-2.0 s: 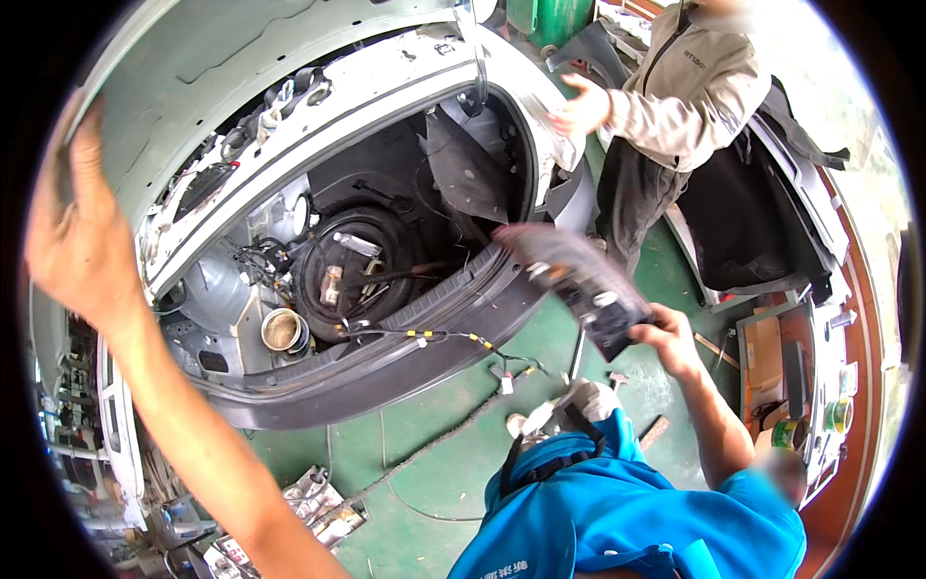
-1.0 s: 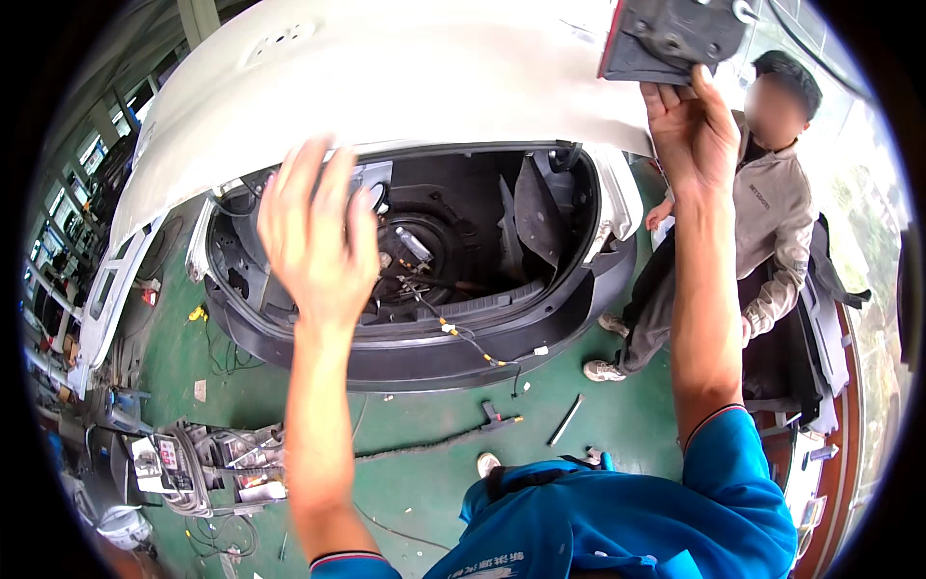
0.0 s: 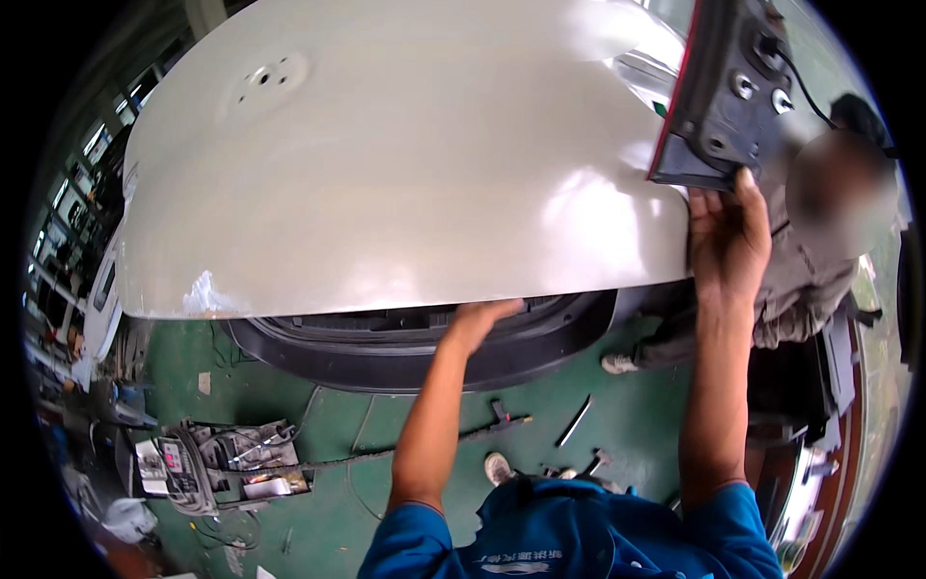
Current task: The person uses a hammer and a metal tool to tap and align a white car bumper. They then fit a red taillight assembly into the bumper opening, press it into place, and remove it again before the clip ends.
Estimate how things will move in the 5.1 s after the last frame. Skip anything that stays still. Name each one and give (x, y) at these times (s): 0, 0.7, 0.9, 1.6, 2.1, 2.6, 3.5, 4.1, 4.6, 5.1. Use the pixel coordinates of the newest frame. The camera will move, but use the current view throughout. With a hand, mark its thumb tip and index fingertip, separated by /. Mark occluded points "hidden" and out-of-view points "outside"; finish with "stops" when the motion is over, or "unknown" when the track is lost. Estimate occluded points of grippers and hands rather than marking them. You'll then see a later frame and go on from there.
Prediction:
red taillight assembly: (721, 94) (649, 329) (707, 339) (742, 344) (718, 355) (673, 386) (658, 368) (630, 376) (625, 376) (586, 372)
off-white car trunk lid: (405, 174) (405, 174) (416, 196) (451, 228) (455, 222) (475, 224) stops
left hand: (504, 292)/(498, 264) (503, 314)/(474, 292) (460, 44)/(419, 16) (462, 268)/(433, 241) (499, 327)/(474, 290) (664, 442)/(667, 412) (629, 362)/(621, 337) (611, 371)/(591, 341) (601, 375)/(578, 348) (560, 367)/(552, 367)
right hand: (741, 178)/(734, 169) (681, 392)/(666, 369) (723, 403)/(712, 385) (744, 392)/(738, 382) (724, 400)/(718, 391) (687, 417)/(679, 403) (695, 406)/(695, 360) (674, 399)/(675, 377) (660, 307)/(640, 299) (594, 306)/(589, 315)

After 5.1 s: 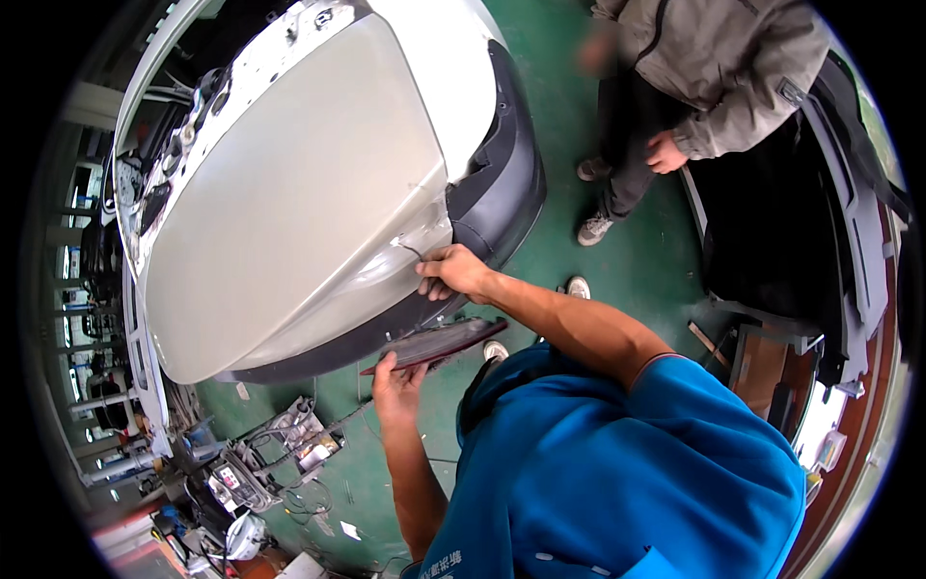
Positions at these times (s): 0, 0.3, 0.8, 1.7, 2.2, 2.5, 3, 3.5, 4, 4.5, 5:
red taillight assembly: (438, 343) (413, 340) (401, 309) (411, 251) (408, 248) (406, 244) (402, 248) (415, 247) (401, 239) (406, 236) (410, 245)
left hand: (388, 356)/(396, 347) (364, 352)/(373, 346) (351, 327)/(366, 324) (354, 280)/(366, 279) (354, 281)/(376, 277) (362, 274)/(375, 279) (361, 276)/(370, 287) (371, 274)/(370, 285) (366, 259)/(352, 283) (380, 257)/(353, 284) (383, 263)/(356, 292)
right hand: (417, 266)/(418, 277) (400, 265)/(400, 277) (394, 239)/(393, 245) (446, 235)/(451, 208) (440, 224)/(451, 206) (438, 223)/(454, 210) (427, 232)/(454, 213) (432, 229)/(453, 202) (439, 213)/(444, 193) (443, 214)/(447, 194) (449, 225)/(447, 203)

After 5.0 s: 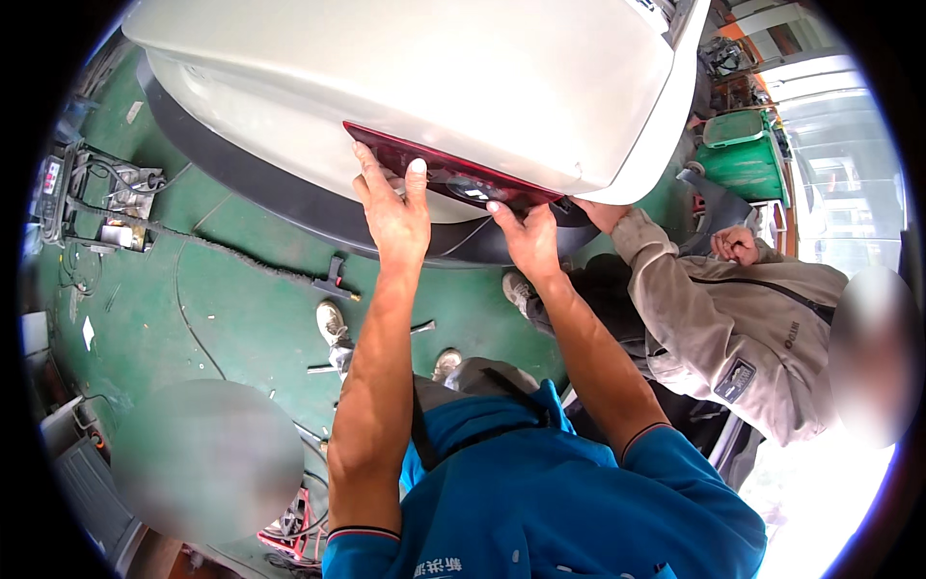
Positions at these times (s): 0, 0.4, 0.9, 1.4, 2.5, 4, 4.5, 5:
red taillight assembly: (451, 175) (449, 176) (457, 176) (448, 177) (461, 167) (438, 164) (449, 165) (461, 156)
left hand: (425, 158)/(355, 145) (477, 185)/(389, 155) (493, 189)/(392, 157) (485, 188)/(384, 156) (483, 175)/(388, 142) (462, 170)/(365, 138) (488, 177)/(389, 140) (497, 176)/(398, 137)
right hand: (494, 203)/(510, 188) (492, 206)/(507, 189) (517, 212)/(530, 196) (499, 199)/(528, 182) (499, 198)/(514, 180) (480, 212)/(494, 190) (501, 194)/(512, 186) (507, 182)/(517, 183)

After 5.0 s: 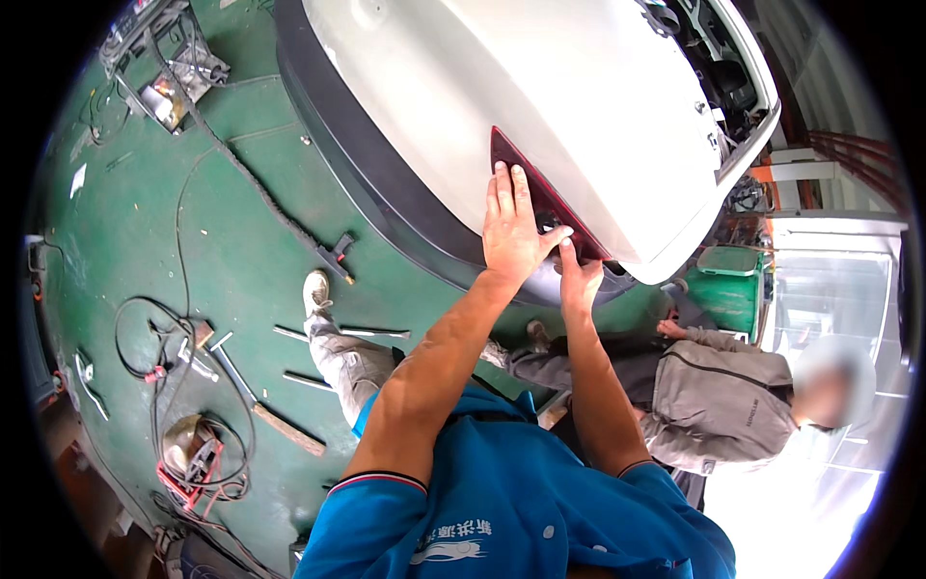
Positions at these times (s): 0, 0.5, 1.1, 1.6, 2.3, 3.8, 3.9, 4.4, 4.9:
red taillight assembly: (544, 203) (547, 202) (568, 213) (652, 255) (639, 266) (530, 209) stops
left hand: (566, 230)/(515, 165) (555, 217)/(513, 162) (512, 306)/(508, 276) (447, 328)/(445, 315) (511, 267)/(497, 235) (545, 213)/(503, 159) (543, 215)/(501, 157) (541, 222)/(501, 158) (549, 221)/(504, 167)
right hand: (565, 238)/(567, 242) (565, 238)/(578, 233) (579, 246)/(593, 245) (624, 282)/(625, 272) (632, 297)/(626, 289) (547, 249)/(553, 243) (545, 249)/(552, 243) (544, 247)/(550, 239) (557, 249)/(561, 249)

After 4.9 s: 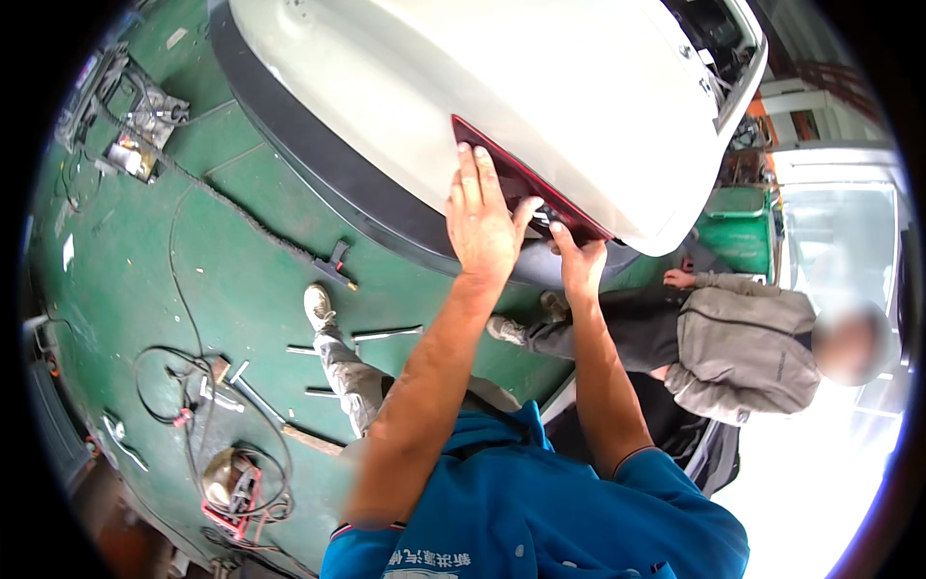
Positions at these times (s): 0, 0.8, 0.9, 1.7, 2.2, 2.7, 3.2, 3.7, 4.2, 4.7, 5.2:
red taillight assembly: (521, 184) (555, 171) (563, 169) (530, 180) (526, 183) (514, 161) (540, 174) (525, 188) (525, 192) (517, 179) (507, 174)
left hand: (540, 198)/(479, 149) (550, 202)/(513, 169) (553, 200)/(511, 165) (550, 199)/(492, 156) (546, 204)/(486, 162) (554, 209)/(513, 164) (552, 207)/(531, 162) (555, 215)/(503, 165) (539, 200)/(486, 148) (527, 192)/(469, 138) (492, 162)/(431, 119)
right hand: (555, 225)/(559, 223) (578, 233)/(584, 224) (581, 233)/(587, 225) (582, 226)/(581, 213) (562, 222)/(569, 208) (570, 216)/(570, 209) (575, 230)/(580, 216) (562, 232)/(562, 223) (550, 231)/(564, 221) (533, 216)/(544, 220) (534, 214)/(545, 219)

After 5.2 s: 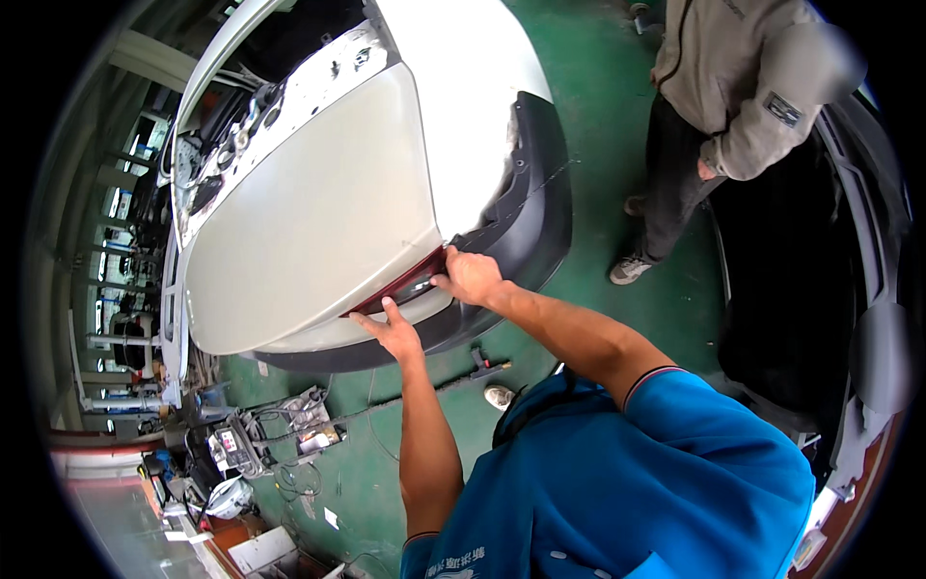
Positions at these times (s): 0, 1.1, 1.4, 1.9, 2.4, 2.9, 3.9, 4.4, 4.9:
red taillight assembly: (402, 285) (422, 278) (423, 282) (418, 284) (417, 298) (412, 374) (374, 480) (363, 513) (322, 503)
left hand: (386, 298)/(355, 313) (376, 294)/(381, 304) (384, 294)/(388, 306) (377, 298)/(378, 305) (367, 306)/(383, 306) (368, 368)/(386, 362) (341, 473)/(352, 465) (336, 507)/(345, 501) (303, 501)/(314, 487)
right hand: (435, 280)/(455, 262) (452, 270)/(465, 245) (450, 272)/(464, 246) (443, 278)/(461, 237) (450, 305)/(460, 277) (452, 390)/(441, 362) (382, 419)/(387, 417) (358, 462)/(367, 459) (334, 441)/(342, 436)

